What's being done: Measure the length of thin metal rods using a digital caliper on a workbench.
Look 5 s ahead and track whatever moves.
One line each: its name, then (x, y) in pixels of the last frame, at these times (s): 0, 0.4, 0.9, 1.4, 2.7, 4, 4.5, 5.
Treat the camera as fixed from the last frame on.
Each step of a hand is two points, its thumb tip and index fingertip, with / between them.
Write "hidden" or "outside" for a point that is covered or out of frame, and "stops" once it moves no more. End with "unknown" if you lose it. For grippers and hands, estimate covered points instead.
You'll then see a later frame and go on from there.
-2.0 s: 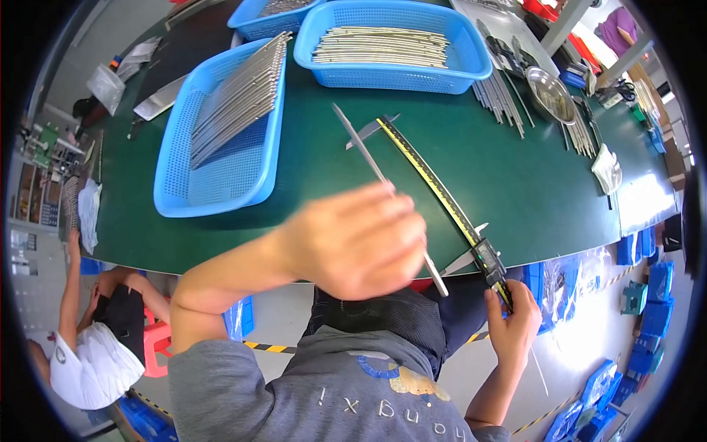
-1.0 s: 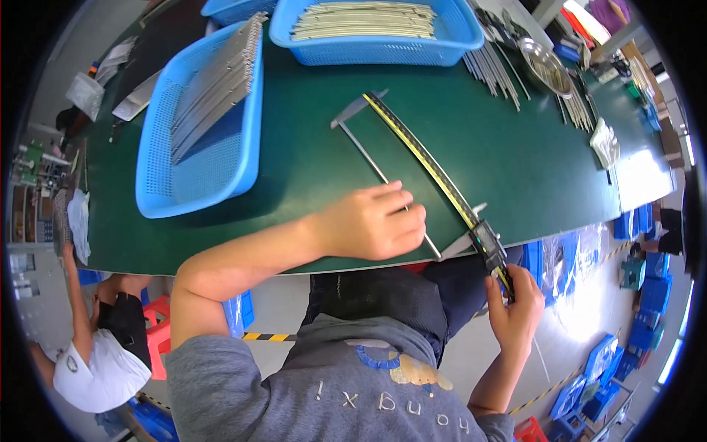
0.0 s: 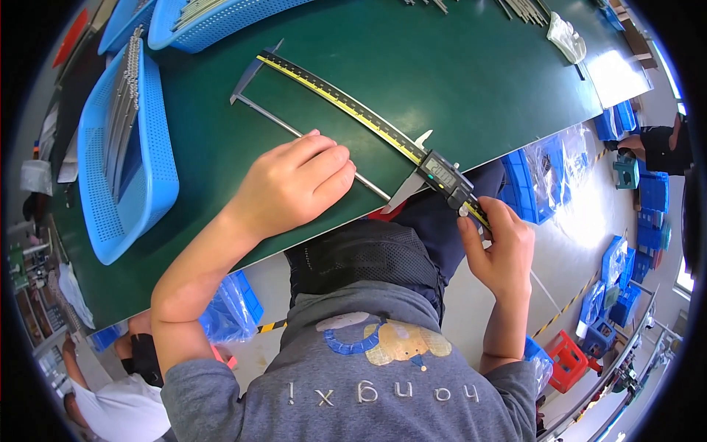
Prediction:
digital caliper: (379, 126) (373, 130) (375, 136) (364, 119) (371, 96) (403, 121) stops
right hand: (459, 220)/(477, 208) (450, 219)/(474, 211) (446, 221)/(470, 213) (440, 193)/(462, 175) (454, 165)/(472, 125) (474, 205)/(491, 194) (472, 207)/(491, 194) (474, 212)/(492, 195)

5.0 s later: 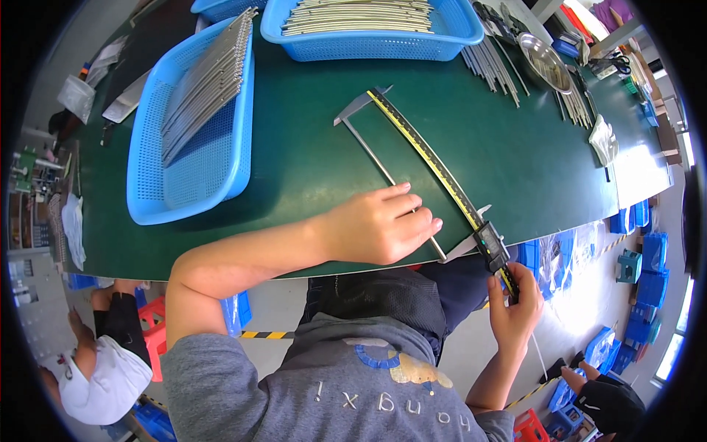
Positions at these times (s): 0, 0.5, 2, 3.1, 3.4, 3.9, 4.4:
digital caliper: (451, 188) (442, 186) (445, 188) (435, 194) (431, 192) (444, 190) (442, 191)
thin metal rod: (397, 187) (390, 184) (392, 185) (388, 188) (382, 186) (395, 187) (392, 185)
left hand: (416, 233)/(431, 222) (401, 223)/(420, 215) (402, 223)/(418, 217) (389, 216)/(416, 211) (387, 213)/(408, 210) (403, 224)/(419, 222) (399, 213)/(416, 212)
right hand: (492, 277)/(510, 266) (483, 280)/(502, 271) (481, 285)/(500, 277) (466, 278)/(490, 278) (466, 277)/(487, 275) (480, 285)/(498, 279) (476, 285)/(495, 284)

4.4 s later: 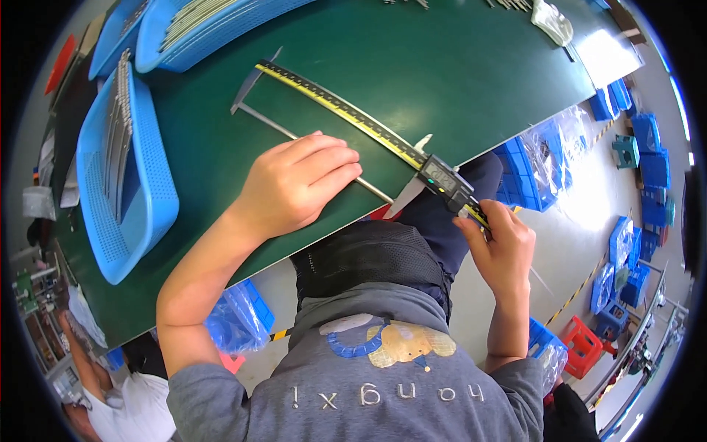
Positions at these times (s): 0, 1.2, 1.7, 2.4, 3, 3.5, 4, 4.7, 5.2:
digital caliper: (380, 133) (368, 115) (364, 115) (369, 113) (389, 118) (390, 117) (388, 123) (376, 134) (372, 136)
thin metal rod: (316, 149) (423, 49) hidden hidden hidden hidden hidden hidden hidden
thin metal rod: hidden hidden hidden (121, 168) (345, 159) (323, 144) (320, 142) (315, 148) (312, 150)
left hand: (336, 174)/(352, 167) (429, 88)/(444, 69) outside (122, 171)/(117, 169) (384, 213)/(396, 199) (368, 193)/(373, 178) (354, 184)/(372, 172) (341, 176)/(357, 161) (328, 175)/(351, 158)
right hand: (455, 220)/(478, 212) (444, 177)/(463, 138) (437, 180)/(454, 136) (450, 182)/(468, 135) (467, 200)/(483, 182) (469, 198)/(485, 180) (466, 212)/(484, 194) (449, 218)/(476, 213) (438, 223)/(468, 210)

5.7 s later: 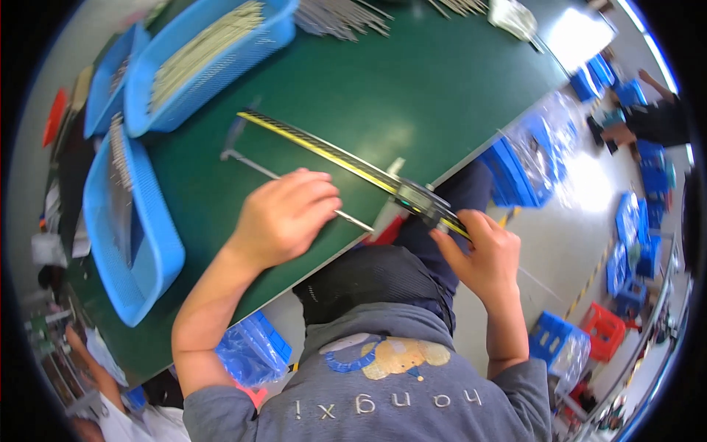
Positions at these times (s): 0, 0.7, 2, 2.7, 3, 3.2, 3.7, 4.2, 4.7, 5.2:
digital caliper: (356, 166) (370, 152) (371, 155) (367, 162) (364, 161) (363, 162) (363, 166) (353, 176) (352, 168) (366, 156)
left hand: (327, 212)/(332, 203) (239, 52)/(237, 57) (357, 235)/(354, 231) (349, 227)/(354, 220) (338, 224)/(344, 218) (334, 222)/(342, 216) (331, 224)/(338, 216) (322, 223)/(333, 213) (320, 221)/(329, 215) (240, 50)/(242, 52)
right hand: (430, 239)/(456, 225) (449, 222)/(466, 213) (452, 222)/(468, 209) (452, 235)/(466, 221) (449, 236)/(461, 219) (446, 239)/(461, 221) (442, 240)/(462, 227) (428, 249)/(452, 231) (433, 239)/(449, 222) (446, 229)/(460, 216)

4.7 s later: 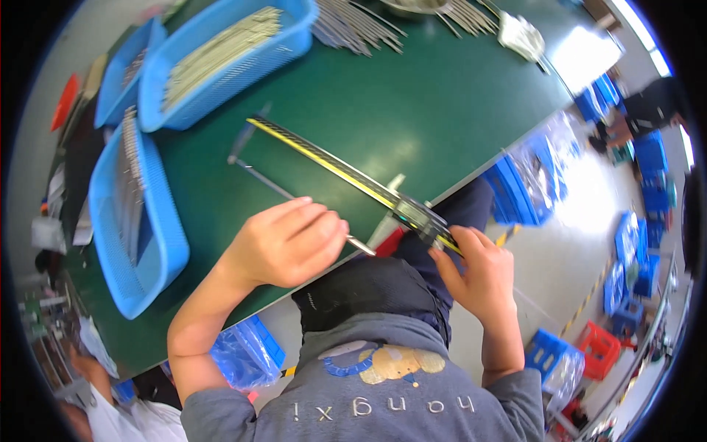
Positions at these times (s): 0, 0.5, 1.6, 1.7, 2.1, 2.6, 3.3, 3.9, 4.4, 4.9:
digital caliper: (359, 180) (374, 169) (371, 167) (372, 169) (374, 167) (375, 171) (367, 174) (358, 183) (359, 183) (350, 172)
thin metal rod: hidden hidden (284, 194) (308, 196) (309, 197) (312, 200) (306, 199) (302, 204) (303, 200) (246, 145)
left hand: (325, 230)/(335, 224) (256, 54)/(258, 56) (317, 233)/(316, 221) (341, 233)/(342, 223) (342, 229)/(344, 223) (342, 232)/(349, 222) (328, 229)/(340, 216) (315, 221)/(333, 206) (315, 219)/(332, 207) (247, 145)/(260, 127)
right hand: (434, 254)/(451, 238) (448, 245)/(462, 233) (448, 239)/(464, 224) (448, 241)/(464, 225) (449, 239)/(466, 224) (453, 248)/(468, 231) (443, 252)/(461, 237) (428, 257)/(452, 241) (424, 257)/(446, 237) (417, 232)/(436, 205)

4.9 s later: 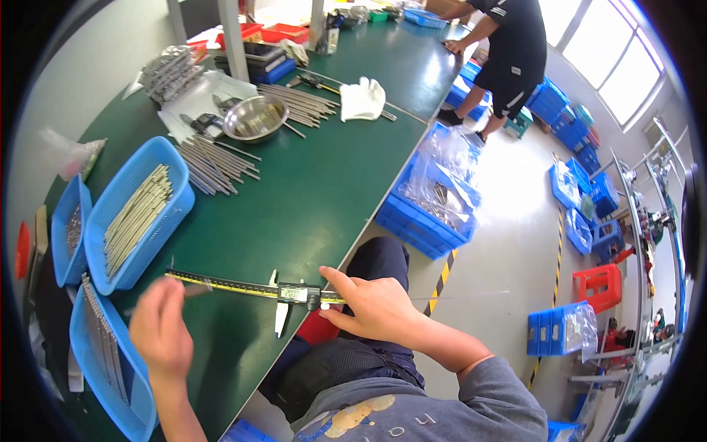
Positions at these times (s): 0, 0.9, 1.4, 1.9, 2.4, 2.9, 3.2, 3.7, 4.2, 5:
digital caliper: (254, 290) (260, 267) (264, 276) (267, 272) (267, 270) (262, 276) (264, 279) (260, 285) (260, 289) (265, 281)
thin metal rod: hidden hidden (111, 356) (232, 316) (228, 312) (226, 313) (227, 316) (225, 319) (225, 321) hidden
left hand: (173, 295)/(174, 282) (120, 320)/(115, 315) (119, 356)/(114, 358) (263, 331)/(261, 328) (260, 327)/(259, 323) (253, 331)/(253, 323) (250, 331)/(251, 321) (244, 329)/(246, 317) (236, 329)/(240, 313) (144, 225)/(147, 218)
right hand: (326, 313)/(333, 285) (347, 291)/(339, 257) (345, 299)/(337, 263) (350, 298)/(340, 259) (352, 296)/(342, 258) (353, 303)/(341, 275) (352, 309)/(356, 290) (344, 314)/(359, 300) (346, 321)/(355, 298) (341, 306)/(359, 291)

